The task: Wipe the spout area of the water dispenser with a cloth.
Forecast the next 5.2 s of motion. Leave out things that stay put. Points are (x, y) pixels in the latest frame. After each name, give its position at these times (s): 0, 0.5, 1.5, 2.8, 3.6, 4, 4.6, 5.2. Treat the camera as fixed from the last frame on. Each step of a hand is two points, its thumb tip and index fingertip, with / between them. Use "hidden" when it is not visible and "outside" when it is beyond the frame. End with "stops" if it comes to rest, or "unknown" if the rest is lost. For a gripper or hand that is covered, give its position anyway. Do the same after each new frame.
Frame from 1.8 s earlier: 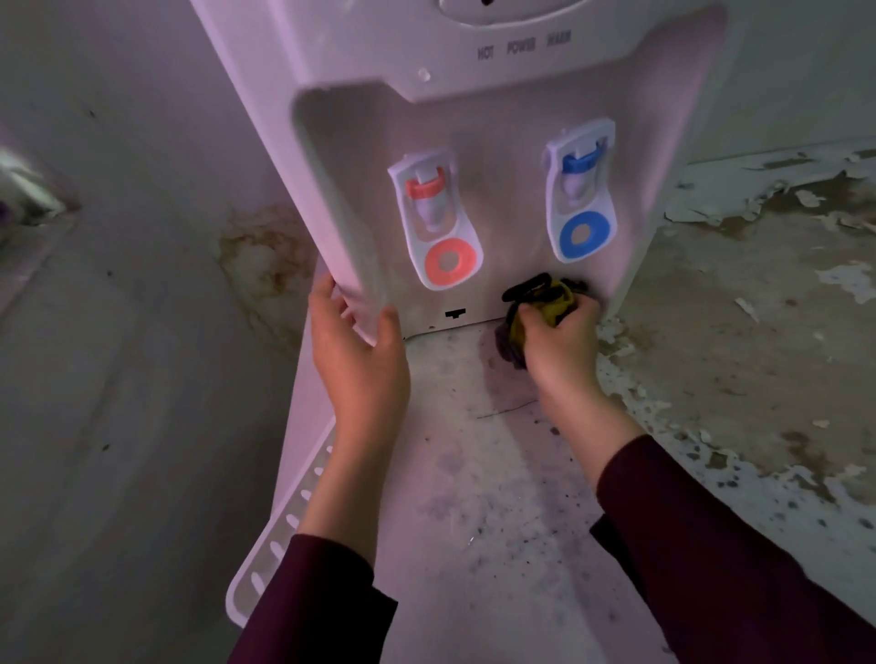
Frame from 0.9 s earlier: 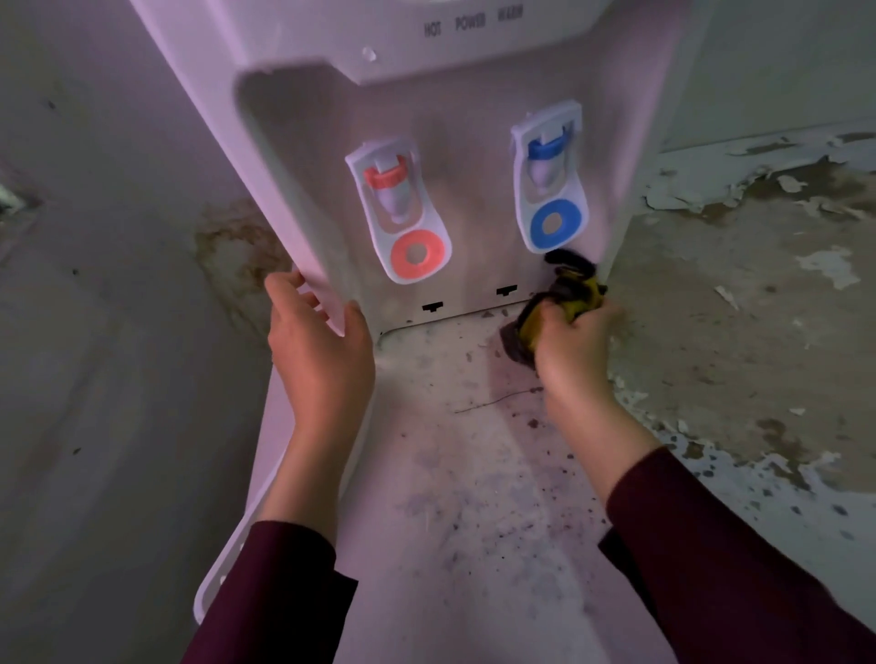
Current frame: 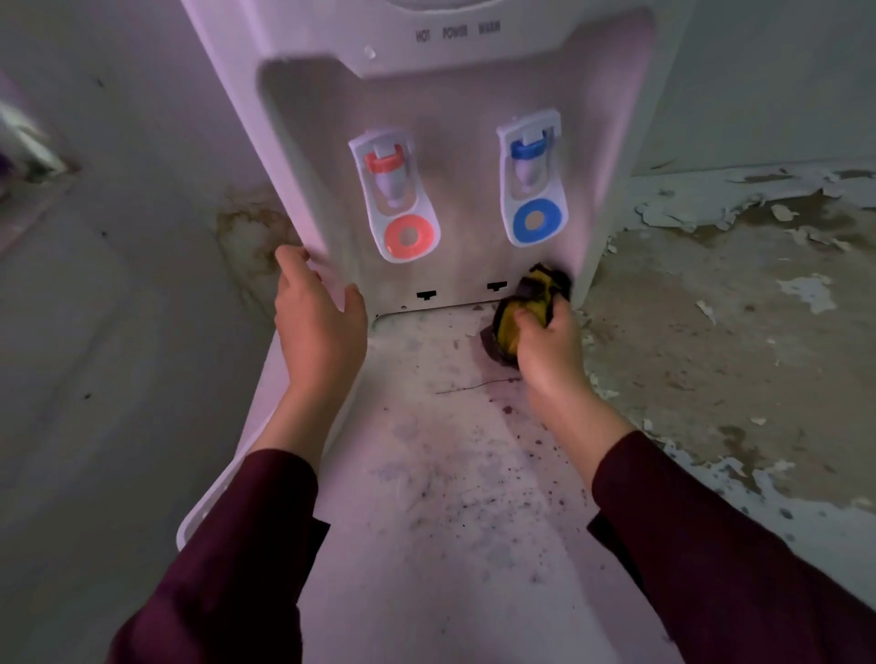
yellow and dark gray cloth: (524, 309) (379, 327) (403, 315) (496, 334) (381, 326) (376, 320) (510, 307) (676, 480)
left hand: (351, 284)/(317, 261) (348, 286)/(316, 260) (351, 282)/(317, 261) (354, 307)/(326, 272) (333, 268)/(311, 259) (332, 267)/(318, 255) (333, 275)/(315, 270) (637, 422)/(629, 410)
right hand: (523, 305)/(541, 279) (375, 326)/(376, 300) (401, 311)/(401, 298) (502, 318)/(479, 277) (400, 311)/(402, 300) (380, 323)/(371, 306) (523, 299)/(516, 298) (661, 435)/(638, 427)

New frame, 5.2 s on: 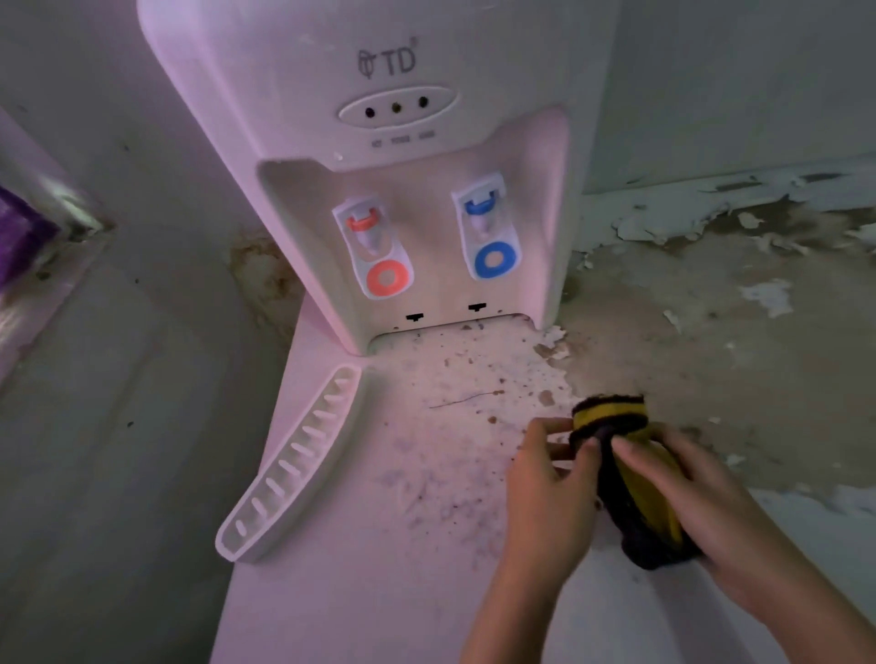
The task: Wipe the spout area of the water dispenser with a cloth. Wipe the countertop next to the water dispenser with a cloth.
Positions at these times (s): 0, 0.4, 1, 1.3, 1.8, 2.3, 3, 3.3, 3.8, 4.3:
yellow and dark gray cloth: (632, 476) (730, 502) (742, 491) stops
white slotted drip tray: (293, 463) (293, 463) (293, 463) (290, 447) (337, 436) (447, 336) (448, 326) stops
left hand: (593, 430)/(589, 419) (701, 484)/(683, 433) (391, 463)/(396, 445) (265, 502)/(252, 483) (280, 477)/(257, 463) (392, 342)/(366, 350) (389, 334)/(372, 351) (387, 334)/(370, 352) (386, 334)/(373, 351) (386, 353)/(368, 349)
right hand: (606, 442)/(595, 433) (725, 465)/(729, 481) (420, 438)/(410, 416) (345, 389)/(357, 349) (406, 384)/(419, 360) (515, 321)/(542, 317) (507, 311)/(530, 322) (510, 314)/(530, 322) (507, 313)/(525, 324) (528, 331)/(533, 330)

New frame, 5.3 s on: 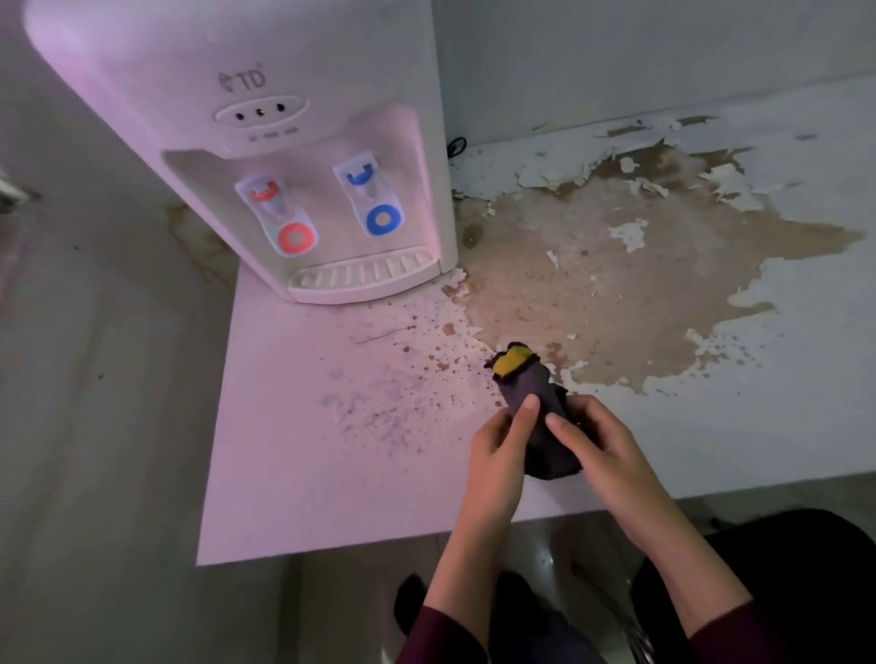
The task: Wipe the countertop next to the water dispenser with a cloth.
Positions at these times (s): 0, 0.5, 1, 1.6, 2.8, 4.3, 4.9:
yellow and dark gray cloth: (534, 408) (476, 460) (470, 444) (425, 415) (429, 416) (260, 325) (321, 496)
left hand: (536, 402)/(551, 413) (444, 440)/(457, 433) (427, 418)/(467, 419) (371, 415)/(376, 419) (259, 452)/(251, 420) (229, 447)/(239, 417) (233, 457)/(253, 435)
right hand: (544, 416)/(540, 405) (489, 442)/(470, 440) (449, 415)/(453, 397) (422, 413)/(416, 408) (420, 442)/(426, 393) (251, 352)/(238, 327) (320, 534)/(304, 500)

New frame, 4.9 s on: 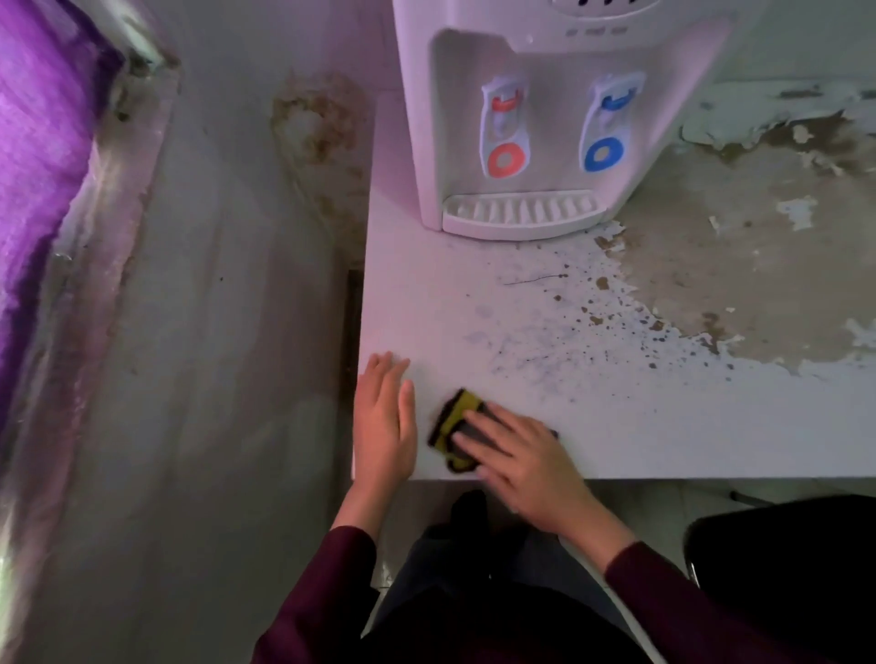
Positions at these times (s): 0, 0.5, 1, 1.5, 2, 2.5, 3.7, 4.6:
yellow and dark gray cloth: (468, 430) (463, 353) (691, 387) (583, 275) (583, 323) (472, 338) (388, 334) (625, 362)
left hand: (403, 381)/(404, 362) (410, 397)/(405, 371) (467, 370)/(459, 337) (475, 356)/(456, 317) (474, 355)/(455, 319) (420, 369)/(418, 344) (389, 363)/(386, 345) (495, 354)/(479, 320)
right hand: (478, 465)/(459, 432) (455, 388)/(447, 348) (682, 418)/(691, 385) (573, 316)/(578, 266) (582, 351)/(580, 318) (473, 365)/(465, 334) (403, 370)/(379, 344) (634, 388)/(621, 354)

